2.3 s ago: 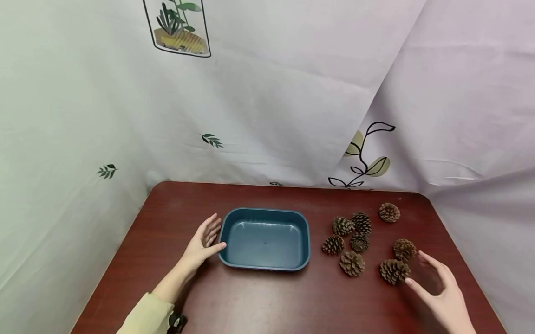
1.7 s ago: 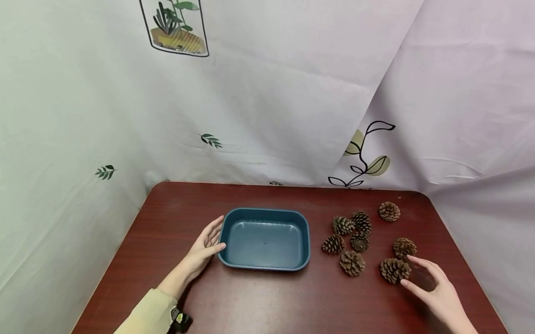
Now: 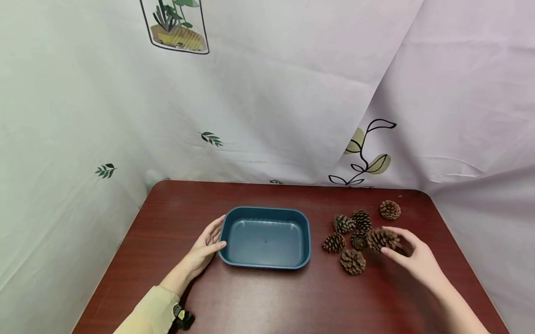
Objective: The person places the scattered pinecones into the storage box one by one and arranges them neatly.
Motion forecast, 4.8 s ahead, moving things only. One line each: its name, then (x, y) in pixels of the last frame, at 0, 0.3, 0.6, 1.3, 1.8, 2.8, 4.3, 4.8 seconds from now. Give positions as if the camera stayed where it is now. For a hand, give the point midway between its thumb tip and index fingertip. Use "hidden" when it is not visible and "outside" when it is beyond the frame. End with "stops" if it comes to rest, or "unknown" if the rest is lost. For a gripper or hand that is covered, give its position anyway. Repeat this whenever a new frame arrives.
brown pinecone: (382, 240) (357, 226) (329, 222) (276, 234) (260, 244) (258, 249) stops
right hand: (382, 240) (355, 226) (327, 221) (270, 234) (252, 245) (251, 251) (333, 240) (349, 252)

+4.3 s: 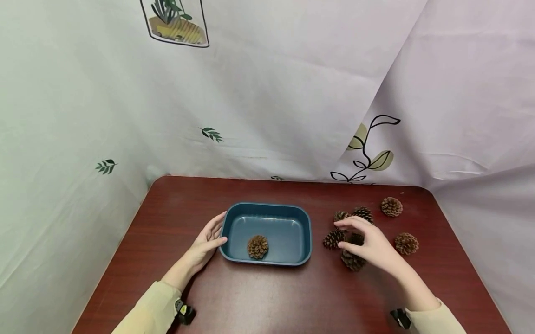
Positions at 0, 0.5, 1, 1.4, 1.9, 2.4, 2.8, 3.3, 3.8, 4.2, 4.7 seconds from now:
wide open-scaled pinecone: (353, 258) (353, 258) (353, 258) (353, 255) (353, 255) (351, 253) (349, 252) (340, 239) (321, 227) (300, 225) (282, 235)
right hand: (334, 237) (351, 250) (356, 257) (355, 258) (354, 255) (353, 253) (352, 251) (343, 239) (320, 226) (297, 225) (278, 234)

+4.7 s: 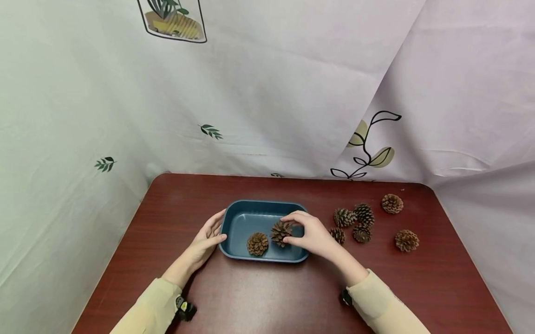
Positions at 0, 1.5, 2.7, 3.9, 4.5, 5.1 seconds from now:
wide open-scaled pinecone: (282, 233) (278, 246) stops
right hand: (278, 232) (274, 247) (302, 224) (337, 233) (336, 236) (335, 237)

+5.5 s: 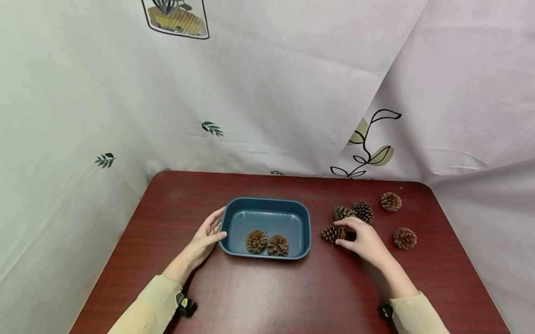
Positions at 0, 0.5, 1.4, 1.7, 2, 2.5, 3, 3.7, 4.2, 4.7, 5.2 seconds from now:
reddish-brown oval pinecone: (333, 234) (332, 231) (316, 219) (300, 225) (294, 233) (292, 238) (292, 239) (293, 242) (293, 240) (291, 234) (291, 234)
right hand: (334, 234) (334, 232) (316, 220) (299, 228) (292, 234) (291, 240) (289, 241) (288, 244) (289, 241) (292, 235) (307, 219)

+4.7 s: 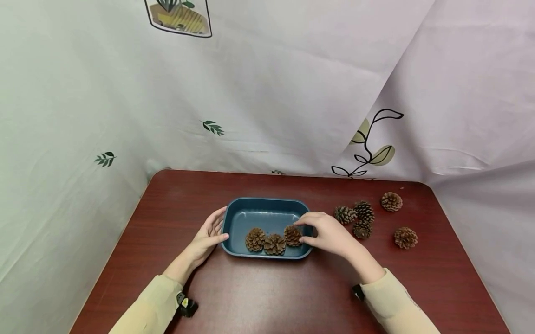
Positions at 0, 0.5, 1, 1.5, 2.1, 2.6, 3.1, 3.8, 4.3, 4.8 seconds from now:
dark pale-tipped pinecone: (345, 215) (345, 215) (345, 215) (345, 215) (345, 215) (344, 214) (342, 215) (336, 207) (315, 198) (290, 202)
right hand: (293, 234) (309, 219) (329, 209) (340, 210) (343, 215) (343, 215) (339, 215) (332, 208) (311, 199) (285, 203)

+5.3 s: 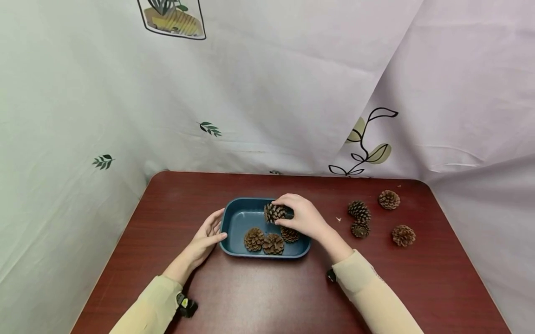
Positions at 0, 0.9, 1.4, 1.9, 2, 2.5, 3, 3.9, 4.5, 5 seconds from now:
dark pale-tipped pinecone: (275, 212) (273, 222) stops
right hand: (269, 214) (265, 224) (265, 224) (267, 219) (269, 217) (287, 206) (317, 205) (360, 225) stops

